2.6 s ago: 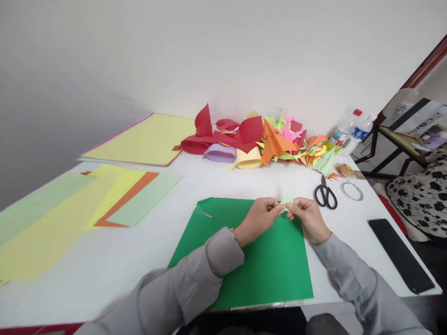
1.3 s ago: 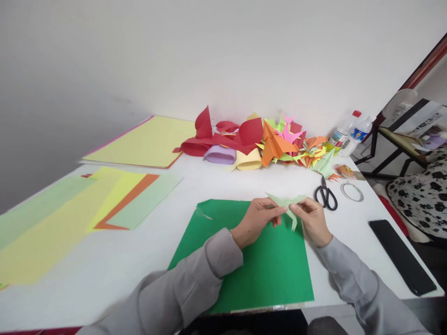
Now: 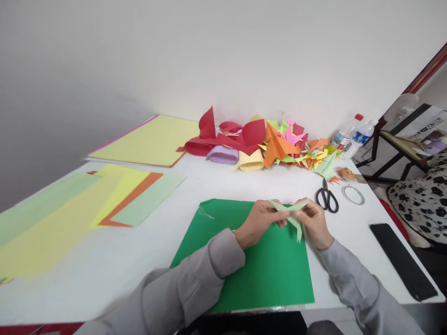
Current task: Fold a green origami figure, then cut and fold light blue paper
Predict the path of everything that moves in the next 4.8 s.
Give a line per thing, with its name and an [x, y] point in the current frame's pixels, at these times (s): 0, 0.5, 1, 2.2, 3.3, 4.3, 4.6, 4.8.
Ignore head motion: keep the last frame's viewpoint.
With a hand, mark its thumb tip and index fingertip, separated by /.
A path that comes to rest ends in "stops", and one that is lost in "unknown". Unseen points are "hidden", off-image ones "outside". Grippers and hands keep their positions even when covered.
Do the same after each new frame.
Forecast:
pale green origami figure: [291, 211] [288, 211] [288, 212] [291, 218] [291, 222] [284, 210] [279, 205] [276, 201]
left hand: [294, 215]/[288, 221] [284, 198]/[282, 213] [287, 201]/[284, 210] [295, 218]/[287, 227] [297, 222]/[290, 229] [288, 206]/[284, 212] [287, 207]/[277, 216] [283, 200]/[275, 210]
right hand: [294, 211]/[295, 214] [289, 211]/[296, 214] [288, 210]/[295, 213] [301, 201]/[298, 218] [297, 203]/[294, 224] [281, 218]/[286, 229] [279, 219]/[284, 231] [281, 215]/[285, 231]

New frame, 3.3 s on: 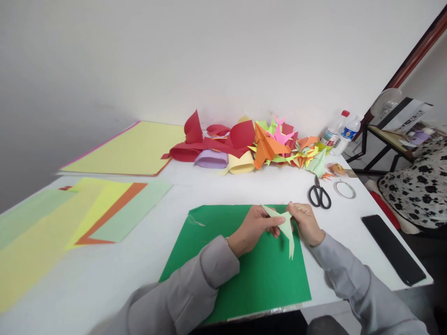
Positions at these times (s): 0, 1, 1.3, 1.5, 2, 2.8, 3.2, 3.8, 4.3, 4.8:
pale green origami figure: [284, 222] [276, 211] [271, 206] [268, 203] [262, 197] [261, 197] [265, 201] stops
left hand: [289, 222]/[283, 230] [280, 207]/[276, 213] [279, 207]/[269, 217] [275, 201]/[267, 212] [274, 200]/[269, 205] [273, 199]/[269, 204] [278, 203]/[273, 204] [282, 212]/[273, 207] [280, 209]/[273, 212] [281, 209]/[271, 212]
right hand: [289, 203]/[287, 224] [273, 219]/[280, 230] [272, 220]/[277, 232] [273, 216]/[279, 231] [281, 211]/[278, 212] [277, 216]/[275, 214] [280, 207]/[283, 212] [280, 206]/[283, 212] [286, 201]/[284, 215] [280, 207]/[282, 218]

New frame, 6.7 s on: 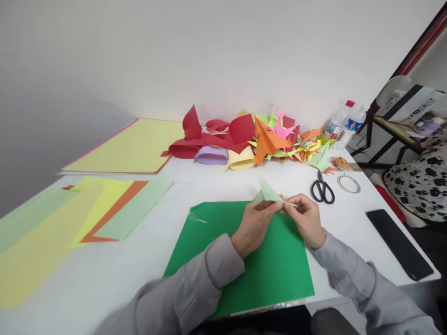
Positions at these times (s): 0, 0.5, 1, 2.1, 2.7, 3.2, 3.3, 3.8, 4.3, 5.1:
pale green origami figure: [269, 195] [270, 204] [263, 203] [262, 205] stops
left hand: [283, 205]/[281, 201] [268, 192]/[271, 191] [284, 207]/[275, 208] [282, 207]/[274, 210] [282, 209]/[276, 211] [282, 209]/[277, 212] [281, 209]/[277, 213] [284, 210]/[276, 213] [283, 208]/[272, 210] [283, 211]/[274, 207]
right hand: [285, 203]/[286, 207] [288, 209]/[293, 209] [285, 209]/[286, 207] [285, 205]/[285, 208] [282, 210]/[283, 208] stops

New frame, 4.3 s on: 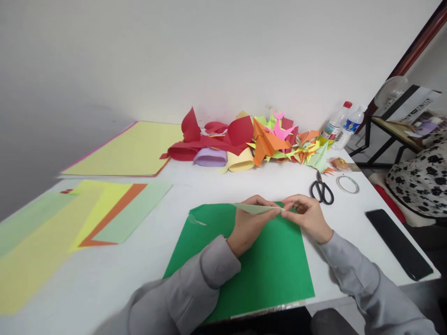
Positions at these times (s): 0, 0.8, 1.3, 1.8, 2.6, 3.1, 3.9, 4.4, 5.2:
pale green origami figure: [257, 208] [259, 207] [260, 206] [273, 204] [271, 205] [274, 202] [274, 197] [278, 199] [277, 202]
left hand: [282, 209]/[271, 212] [282, 213]/[273, 208] [281, 205]/[276, 210] [272, 198]/[276, 196] [272, 193]/[275, 205] [278, 205]/[277, 196] [275, 202]/[271, 198] [275, 207]/[278, 203] [276, 208]/[277, 208]
right hand: [281, 214]/[282, 205] [280, 212]/[285, 217] [280, 210]/[285, 220] [288, 200]/[292, 211] [292, 194]/[283, 209] [285, 208]/[281, 200] [285, 208]/[284, 204] stops

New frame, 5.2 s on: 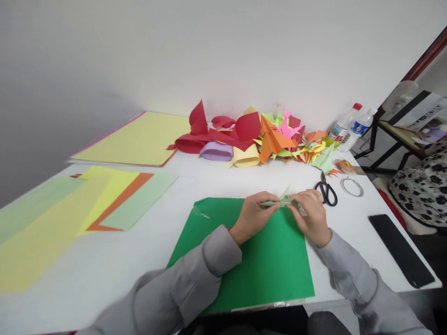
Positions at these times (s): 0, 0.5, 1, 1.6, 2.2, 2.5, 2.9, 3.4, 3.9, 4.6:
pale green origami figure: [282, 200] [285, 198] [285, 210] [281, 216] [279, 215] [279, 217] [276, 214] [278, 215] [276, 211] [274, 210]
left hand: [281, 206]/[281, 206] [283, 201]/[280, 195] [280, 204]/[273, 206] [273, 216]/[272, 212] [274, 219]/[274, 219] [271, 217]/[272, 223] [273, 215]/[272, 223] [272, 214]/[274, 219] [270, 212]/[267, 223] [268, 208]/[266, 220]
right hand: [290, 204]/[287, 202] [292, 200]/[293, 204] [285, 208]/[290, 206] [277, 216]/[286, 218] [281, 217]/[280, 213] [281, 217]/[282, 219] [278, 222]/[278, 215] [281, 216]/[284, 221] [281, 215]/[280, 216] [278, 213]/[279, 222]

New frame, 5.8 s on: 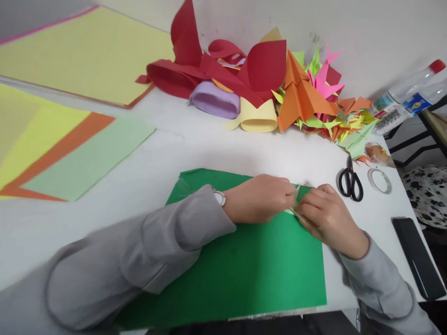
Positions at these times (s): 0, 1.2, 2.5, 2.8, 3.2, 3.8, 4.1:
left hand: [281, 202]/[276, 210] [281, 211]/[271, 213] [292, 205]/[281, 214] [294, 213]/[282, 218] [292, 215]/[281, 222] [287, 207]/[272, 212] [290, 211]/[275, 218]
right hand: [296, 210]/[299, 218] [293, 212]/[291, 216] [305, 207]/[301, 216] [304, 209]/[304, 220] [301, 213]/[302, 223] [297, 212]/[296, 218] [295, 213]/[296, 222]

